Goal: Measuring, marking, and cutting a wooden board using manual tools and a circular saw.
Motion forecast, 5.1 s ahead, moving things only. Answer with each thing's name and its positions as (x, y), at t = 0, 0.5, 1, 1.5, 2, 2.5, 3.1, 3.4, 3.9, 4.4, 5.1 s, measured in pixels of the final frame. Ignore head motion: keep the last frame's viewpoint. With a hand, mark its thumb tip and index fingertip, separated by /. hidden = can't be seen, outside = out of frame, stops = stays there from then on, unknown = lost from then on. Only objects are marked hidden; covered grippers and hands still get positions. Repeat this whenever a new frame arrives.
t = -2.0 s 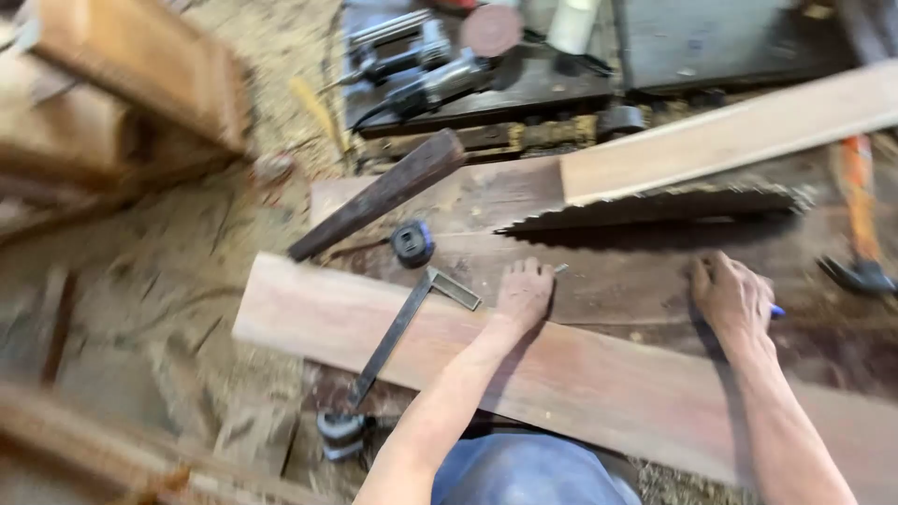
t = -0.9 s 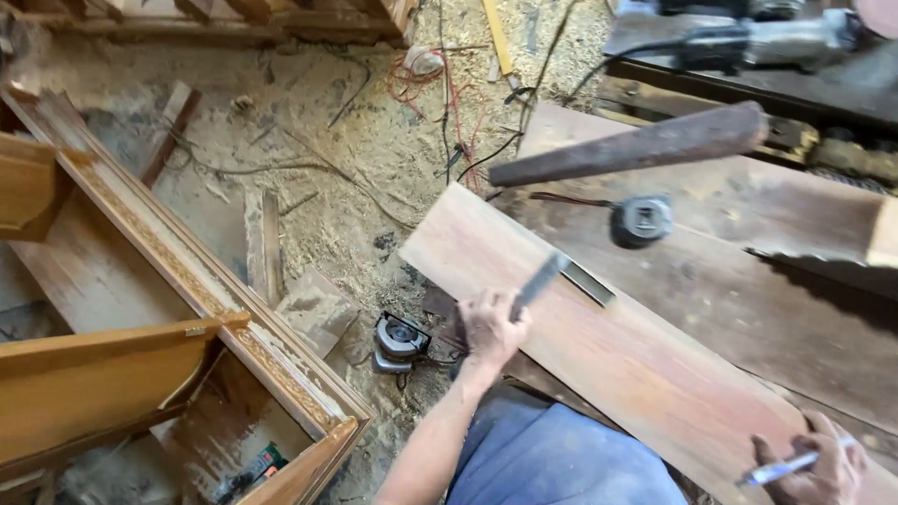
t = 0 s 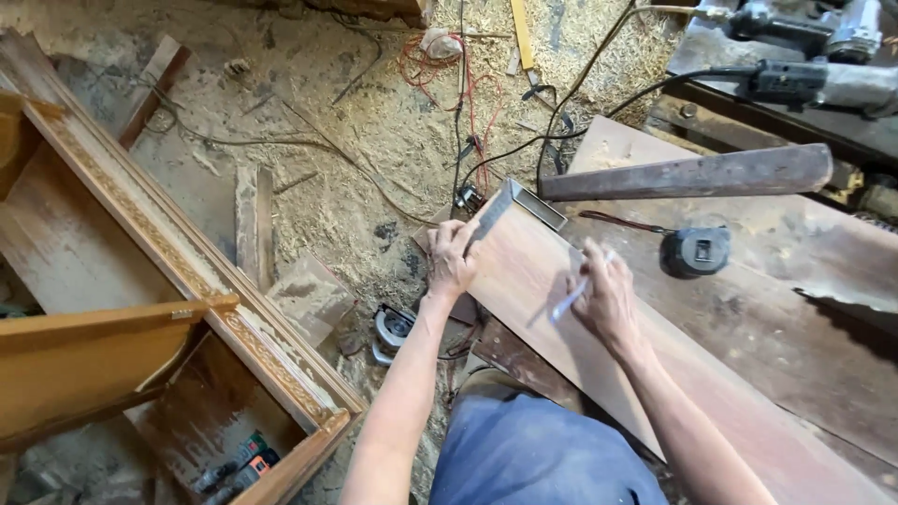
metal try square: (495, 208) (488, 234) (481, 263) (479, 268) (483, 264) (483, 264) (489, 265) (591, 318) (662, 383) (738, 375) (738, 375)
blue and white pen: (575, 292) (523, 262) (524, 255) (387, 197) (444, 206) (452, 206) (419, 213) (419, 230) (484, 247) (606, 332) (714, 376)
left hand: (478, 239)/(478, 221) (470, 261)/(471, 248) (514, 255)/(524, 243) (371, 219)/(374, 209) (448, 210)/(453, 199) (452, 207)/(458, 202) (423, 198)/(437, 218) (422, 213)/(441, 226) (483, 233)/(487, 240) (608, 334)/(607, 320) (715, 285)/(731, 236)
right hand: (570, 277)/(582, 245) (528, 243)/(534, 247) (530, 248)/(534, 240) (522, 238)/(520, 228) (521, 238)/(517, 228) (519, 239)/(515, 228) (539, 228)/(531, 217) (648, 317)/(640, 307) (743, 433)/(727, 437) (646, 367)/(655, 356) (712, 395)/(715, 388)

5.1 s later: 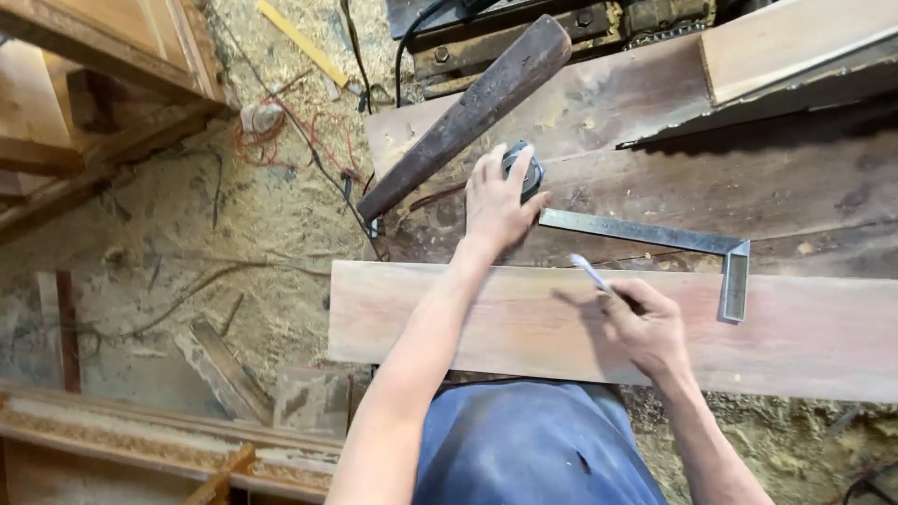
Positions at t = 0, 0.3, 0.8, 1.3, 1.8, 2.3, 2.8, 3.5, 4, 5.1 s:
blue and white pen: (596, 278) (664, 292) (527, 333) (509, 322) (497, 323) (540, 325) (557, 327) (557, 328) (571, 334) (559, 342)
black and blue tape measure: (522, 170) (533, 221) (442, 353) (286, 317) (304, 321) (297, 320) (309, 319) (310, 313) (312, 315) (300, 316)
left hand: (549, 198)/(530, 150) (548, 238)/(544, 190) (442, 376)/(448, 325) (309, 304)/(316, 305) (324, 305)/(331, 311) (313, 303)/(322, 311) (317, 300)/(332, 312) (319, 297)/(334, 310) (332, 291)/(329, 297) (327, 294)/(335, 303)
right hand: (605, 294)/(602, 288) (629, 299)/(627, 303) (488, 341)/(508, 326) (482, 313)/(494, 311) (472, 313)/(483, 315) (512, 323)/(517, 316) (531, 323)/(541, 317) (529, 321)/(541, 316) (556, 308)/(554, 301) (534, 325)/(536, 318)

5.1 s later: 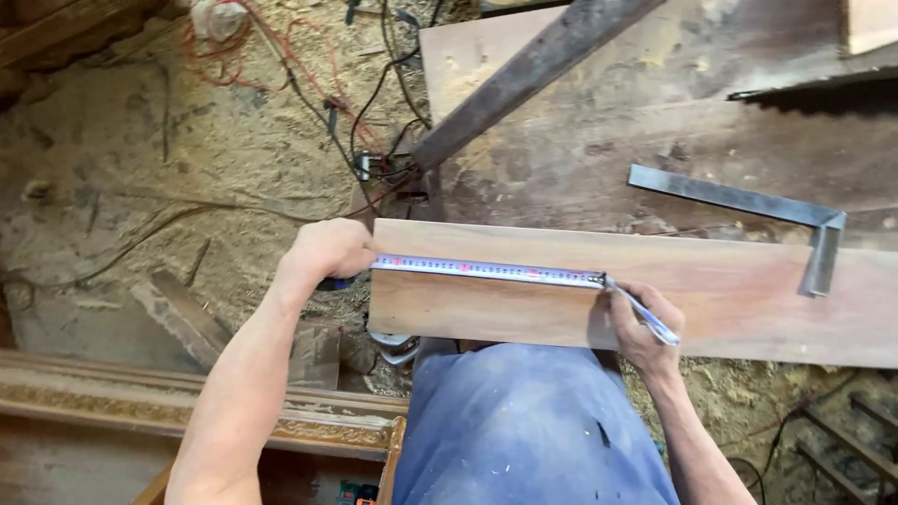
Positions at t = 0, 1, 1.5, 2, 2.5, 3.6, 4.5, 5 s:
metal try square: (765, 205) (765, 205) (783, 200) (613, 253) (611, 248) (599, 278) (618, 252) (794, 121)
blue and white pen: (643, 311) (846, 266) (887, 224) (651, 217) (672, 225) (590, 255) (585, 265) (705, 143)
black and blue tape measure: (334, 278) (355, 279) (444, 215) (534, 152) stops
left hand: (367, 253)/(372, 262) (385, 250)/(384, 264) (556, 145)/(560, 110) (610, 334)/(595, 314) (687, 266)/(668, 239) (590, 291)/(599, 273) (585, 309)/(588, 284) (679, 194)/(677, 162)
right hand: (613, 292)/(612, 285) (809, 249)/(840, 249) (872, 202)/(880, 217) (650, 223)/(650, 219) (651, 238)/(660, 230) (636, 238)/(642, 232) (695, 203)/(684, 196) unknown

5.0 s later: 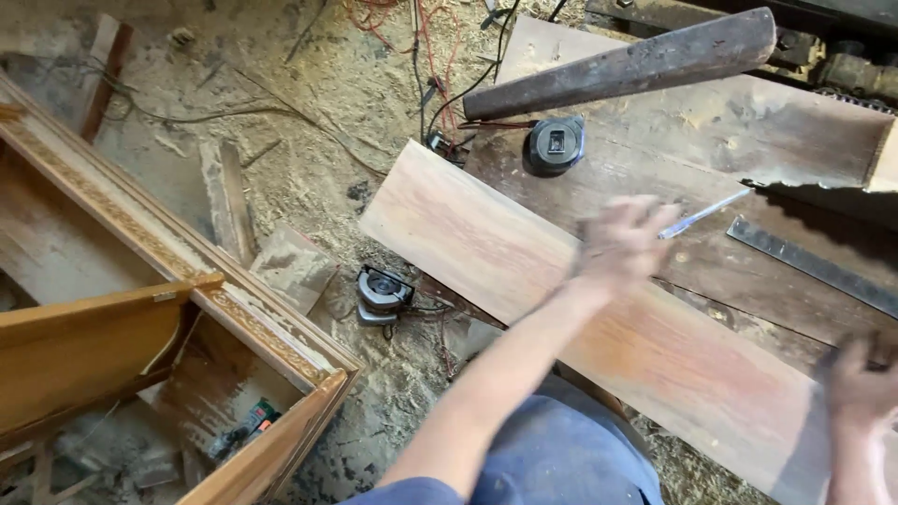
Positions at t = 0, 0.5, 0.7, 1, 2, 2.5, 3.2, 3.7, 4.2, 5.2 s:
long pale wooden board: (617, 330) (619, 333) (585, 324) (513, 305) (414, 219) (426, 223) (442, 228) (473, 260) (488, 266) (472, 257)
silver handheld circular saw: (383, 296) (383, 296) (383, 296) (383, 296) (383, 296) (384, 292) (352, 353) (294, 341) (320, 335) (330, 322)
left hand: (656, 236)/(665, 205) (376, 202)/(370, 210) (345, 202)/(342, 209) (245, 193)/(240, 211) (413, 321)/(421, 326) (382, 313)/(387, 321) (348, 359)/(351, 353) (273, 384)/(286, 367) (276, 361)/(301, 340) (291, 356)/(300, 342)

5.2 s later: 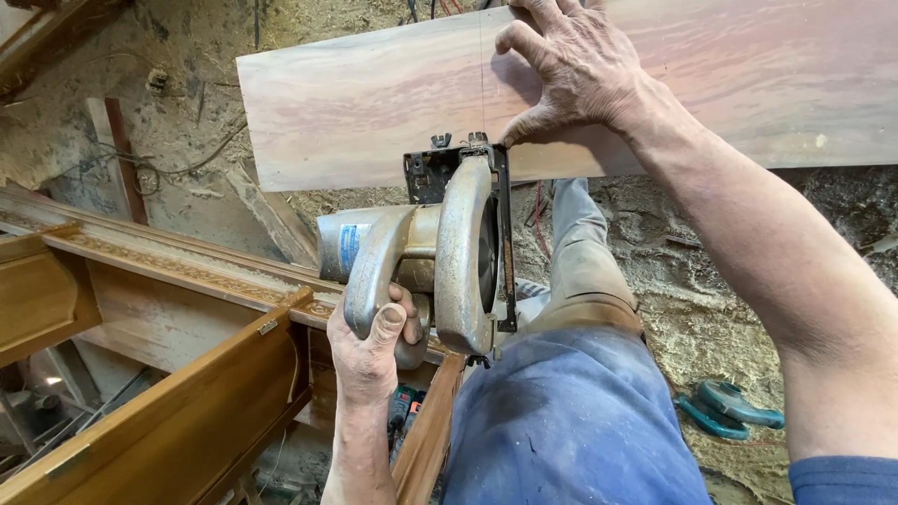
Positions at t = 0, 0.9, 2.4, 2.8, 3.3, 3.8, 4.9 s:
long pale wooden board: (575, 87) (577, 90) (566, 88) (568, 89) (539, 96) (563, 97) (683, 89)
silver handheld circular saw: (425, 252) (424, 236) (418, 180) (415, 169) (413, 151) (414, 138) (410, 14)
left hand: (396, 310)/(400, 293) (397, 285)/(400, 275) (388, 220)/(390, 219) (386, 201)/(389, 204) (382, 179)/(384, 187) (378, 159)/(378, 158) outside/(360, 42)
right hand: (511, 146)/(506, 42) (510, 122)/(525, 46) (512, 80)/(538, 48) (514, 74)/(537, 46) (511, 83)/(532, 47) (511, 77)/(531, 53) (518, 67)/(528, 46)

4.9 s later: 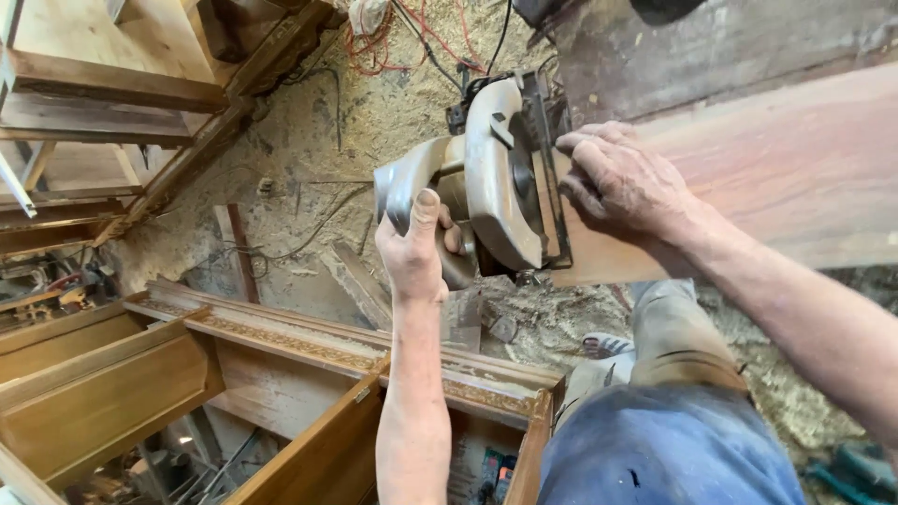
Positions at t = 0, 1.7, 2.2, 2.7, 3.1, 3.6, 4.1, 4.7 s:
long pale wooden board: (730, 189) (772, 196) (790, 193) (811, 189) (833, 185) outside outside outside
silver handheld circular saw: (474, 182) (530, 281) (508, 269) (513, 275) (513, 275) (513, 275) hidden hidden
left hand: (421, 186)/(440, 220) (525, 296)/(526, 302) (506, 277)/(514, 294) (543, 287)/(543, 285) (587, 281)/(558, 245) (572, 271)/(560, 264) (485, 259)/(483, 256) (706, 27)/outside
right hand: (567, 183)/(574, 164) (554, 186)/(541, 141) unknown

